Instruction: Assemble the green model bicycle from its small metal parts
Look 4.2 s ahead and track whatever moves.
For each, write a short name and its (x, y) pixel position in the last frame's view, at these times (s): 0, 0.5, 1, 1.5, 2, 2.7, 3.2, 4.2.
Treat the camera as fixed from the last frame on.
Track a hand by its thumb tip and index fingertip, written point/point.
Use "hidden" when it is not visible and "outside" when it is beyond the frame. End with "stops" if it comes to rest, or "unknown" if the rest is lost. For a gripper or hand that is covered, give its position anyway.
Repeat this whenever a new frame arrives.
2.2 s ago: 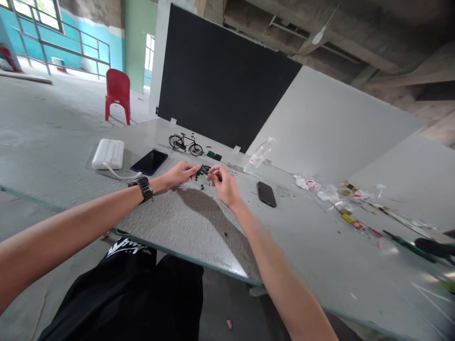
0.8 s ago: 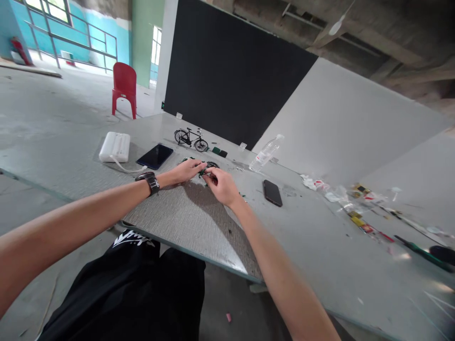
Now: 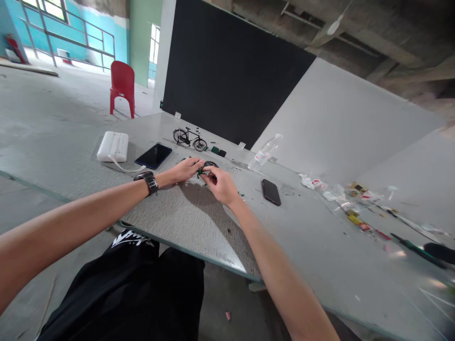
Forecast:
green model fork with handlebar: (201, 171) (210, 165) (211, 165) (211, 165) (211, 164) (194, 144) (189, 146) hidden
small black screwdriver: (212, 177) (220, 172) (223, 173) (223, 172) (223, 170) (216, 177) (222, 173) hidden
left hand: (205, 162)/(197, 170) (205, 159)/(201, 169) (207, 160)/(201, 171) (208, 162)/(200, 171) (210, 162)/(203, 172) (193, 144)/(193, 151) (190, 148)/(195, 151) unknown
right hand: (202, 175)/(201, 172) (210, 168)/(211, 168) (213, 167)/(215, 170) (214, 165)/(216, 170) (213, 166)/(214, 168) (210, 177)/(206, 174) (215, 172)/(213, 170) (220, 163)/(222, 168)

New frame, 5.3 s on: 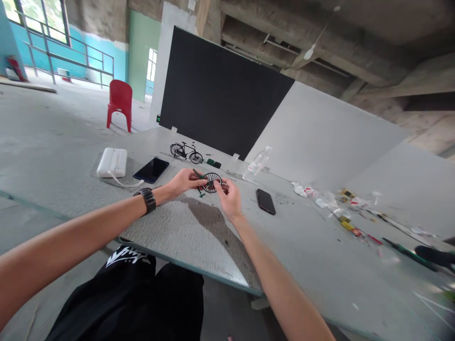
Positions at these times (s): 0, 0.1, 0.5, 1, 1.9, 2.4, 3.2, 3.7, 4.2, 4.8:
black spoked model wheel: (212, 183) (212, 183) (210, 184) (211, 183) (210, 184) (210, 184) (208, 181) (209, 183) (205, 174) (201, 170)
green model fork with handlebar: (200, 176) (201, 176) (199, 176) (199, 176) (200, 175) (199, 176) (197, 174) (198, 177) (195, 170) (191, 165)
small black screwdriver: (225, 186) (225, 186) (223, 187) (223, 186) (223, 186) (223, 187) (234, 176) (230, 198) (232, 191) (220, 190)
left hand: (208, 182)/(207, 181) (207, 180)/(206, 179) (207, 181)/(204, 177) (209, 182)/(205, 178) (209, 182)/(205, 178) (209, 182)/(204, 177) (207, 180)/(202, 175) (207, 181)/(203, 178) (203, 173)/(199, 171) (202, 169)/(197, 166)
right hand: (215, 181)/(215, 182) (215, 180)/(215, 182) (213, 181)/(213, 182) (213, 181)/(213, 182) (213, 181)/(213, 182) (213, 181)/(213, 182) (231, 175)/(228, 179) (230, 185)/(230, 185) (227, 191)/(227, 191) (215, 190)/(212, 190)

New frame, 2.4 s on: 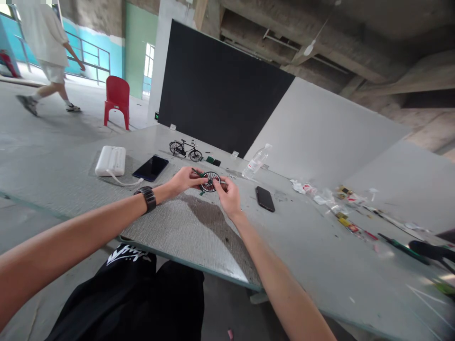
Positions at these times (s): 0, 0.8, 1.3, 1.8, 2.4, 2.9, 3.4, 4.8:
black spoked model wheel: (210, 182) (208, 179) (209, 181) (205, 172) stops
green model fork with handlebar: (199, 174) (197, 172) (198, 175) (195, 168) stops
small black screwdriver: (223, 185) (234, 174) (230, 196) (232, 189) (220, 188) (209, 196) stops
left hand: (209, 180)/(204, 175) (207, 178)/(202, 173) (207, 179)/(203, 176) (203, 171)/(199, 169) stops
right hand: (213, 179)/(213, 180) (231, 173)/(228, 176) (230, 183)/(230, 183) (227, 189)/(227, 189) (214, 188)/(212, 188) (198, 199)/(199, 198) stops

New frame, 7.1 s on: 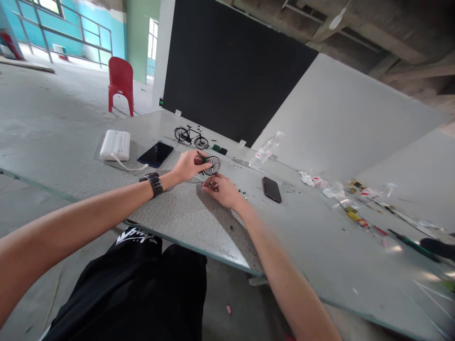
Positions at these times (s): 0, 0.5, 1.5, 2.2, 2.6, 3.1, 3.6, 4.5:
black spoked model wheel: (212, 166) (210, 162) (208, 157) (209, 157) (213, 167) (209, 159) stops
small black screwdriver: (214, 187) (218, 184) (223, 181) (226, 184) (226, 183) (240, 169) (229, 182) (223, 181)
left hand: (211, 165)/(207, 159) (211, 162)/(205, 157) (207, 155)/(202, 154) (208, 156)/(202, 154) (213, 166)/(208, 161) (208, 156)/(203, 154) (209, 156)/(203, 154) (210, 156)/(208, 150)
right hand: (206, 188)/(204, 187) (212, 185)/(209, 184) (216, 181)/(216, 181) (231, 185)/(231, 183) (223, 185)/(222, 185) (234, 168)/(234, 168) (227, 181)/(224, 183) (219, 181)/(216, 179)

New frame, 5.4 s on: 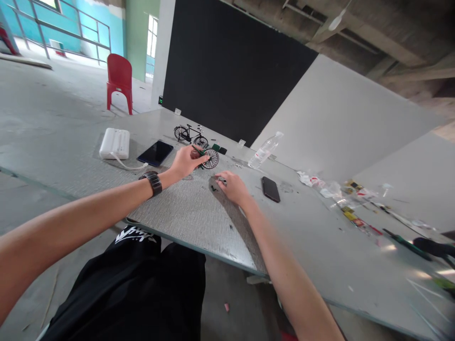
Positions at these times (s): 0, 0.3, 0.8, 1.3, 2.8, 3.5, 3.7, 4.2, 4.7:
black spoked model wheel: (210, 159) (212, 163) (212, 163) (212, 165) (214, 172) (210, 182) (210, 184) (211, 183) (212, 175)
green model fork with handlebar: (200, 152) (204, 156) (204, 157) (204, 158) (209, 164) (210, 174) (210, 174) (210, 174) (208, 168)
left hand: (209, 157)/(203, 155) (212, 162)/(206, 157) (212, 162)/(206, 157) (212, 164)/(206, 159) (215, 171)/(212, 166) (215, 183)/(212, 177) (215, 183)/(212, 178) (215, 183)/(212, 177) (215, 175)/(212, 171)
right hand: (218, 180)/(214, 177) (217, 181)/(212, 178) (217, 181)/(212, 177) (216, 181)/(211, 174) (213, 183)/(210, 181) (218, 187)/(211, 187) (218, 187)/(211, 187) (217, 188)/(210, 187) (211, 187)/(214, 180)

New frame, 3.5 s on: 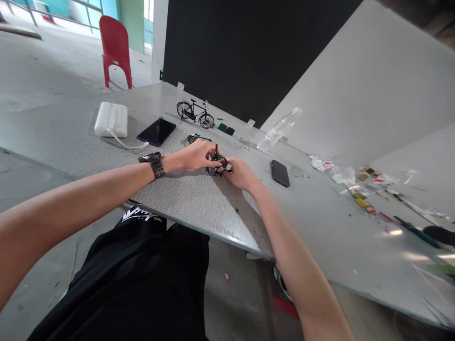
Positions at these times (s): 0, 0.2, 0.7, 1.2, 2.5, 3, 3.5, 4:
black spoked model wheel: (216, 165) (216, 166) (218, 165) (219, 156) (219, 158) (222, 157) (221, 150) (214, 138)
green model fork with handlebar: (217, 155) (217, 156) (217, 156) (215, 148) (216, 148) (216, 147) (214, 142) (205, 131)
small black screwdriver: (228, 169) (227, 169) (230, 169) (231, 168) (238, 163) (240, 161) (244, 159) (241, 163)
left hand: (222, 165)/(219, 159) (223, 166)/(219, 160) (222, 165)/(219, 159) (222, 156)/(219, 152) (223, 156)/(221, 152) (223, 155)/(221, 152) (222, 149)/(219, 147) (214, 134)/(209, 134)
right hand: (225, 170)/(217, 170) (225, 170)/(217, 170) (224, 170)/(217, 169) (217, 170)/(221, 163) (225, 161)/(226, 163) (225, 158)/(228, 161) (232, 154)/(233, 152) (229, 158)/(232, 160)

